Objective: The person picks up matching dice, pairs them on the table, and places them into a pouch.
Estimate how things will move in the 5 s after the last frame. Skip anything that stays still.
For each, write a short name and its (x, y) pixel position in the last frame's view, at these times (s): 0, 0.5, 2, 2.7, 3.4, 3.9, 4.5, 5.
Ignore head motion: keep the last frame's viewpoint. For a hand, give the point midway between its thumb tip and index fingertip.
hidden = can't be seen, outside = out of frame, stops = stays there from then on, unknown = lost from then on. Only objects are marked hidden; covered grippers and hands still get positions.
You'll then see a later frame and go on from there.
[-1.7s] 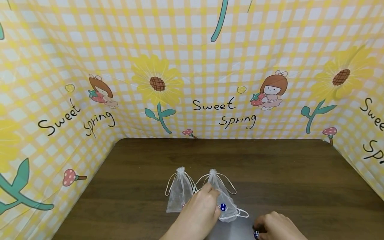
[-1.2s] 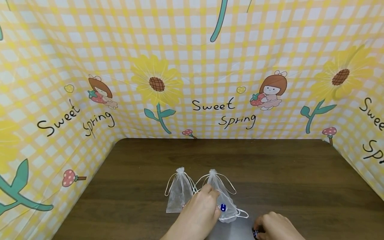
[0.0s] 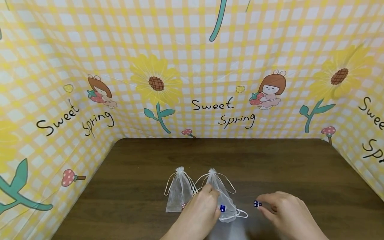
sheer white drawstring pouch: (227, 209) (226, 210) (227, 215) (229, 211) (230, 203) (232, 201) (236, 206) (235, 202)
blue die with white dots: (257, 203) (254, 200) (227, 207) (226, 210) (231, 209) (234, 208) (243, 217) (240, 212)
blue die with white dots: (223, 208) (222, 209) (224, 211) (223, 208) (227, 210) (230, 210) (237, 218) (235, 213)
left hand: (210, 199) (210, 201) (214, 205) (213, 201) (220, 197) (215, 193) (214, 188) (212, 188)
right hand: (249, 204) (244, 200) (221, 207) (232, 203) (238, 204) (246, 199) (253, 194) (253, 191)

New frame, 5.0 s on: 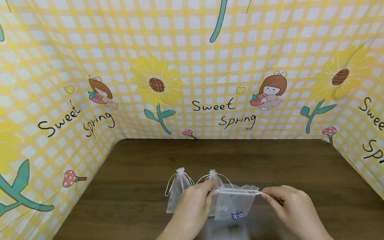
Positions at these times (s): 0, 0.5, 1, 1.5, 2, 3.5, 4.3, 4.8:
sheer white drawstring pouch: (235, 204) (236, 202) (236, 202) (237, 204) (237, 203) (236, 201) (241, 202) (247, 201)
blue die with white dots: (240, 214) (240, 209) (241, 209) (243, 213) (243, 211) (241, 210) (246, 209) (253, 210)
blue die with white dots: (235, 215) (235, 211) (236, 212) (238, 215) (237, 213) (236, 212) (241, 210) (247, 210)
left hand: (211, 190) (210, 191) (209, 190) (209, 190) (208, 189) (203, 187) stops
right hand: (253, 193) (254, 192) (256, 191) (258, 191) (259, 191) (269, 189) (277, 188) (287, 189)

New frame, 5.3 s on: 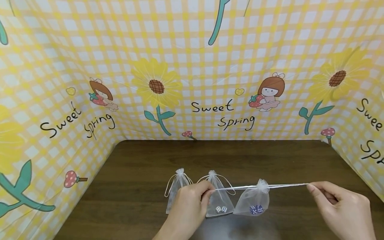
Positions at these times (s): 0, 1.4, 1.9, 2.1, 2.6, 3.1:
sheer white drawstring pouch: (254, 201) (256, 195) (253, 186) (253, 184) (259, 208) (254, 200)
blue die with white dots: (259, 209) (256, 199) (258, 191) (257, 189) (265, 223) (262, 215)
blue die with white dots: (253, 210) (252, 199) (254, 193) (254, 191) (260, 224) (257, 214)
left hand: (208, 191) (221, 187) (217, 175) (218, 175) (217, 187) (212, 178)
right hand: (301, 185) (287, 183) (282, 172) (285, 172) (291, 189) (272, 179)

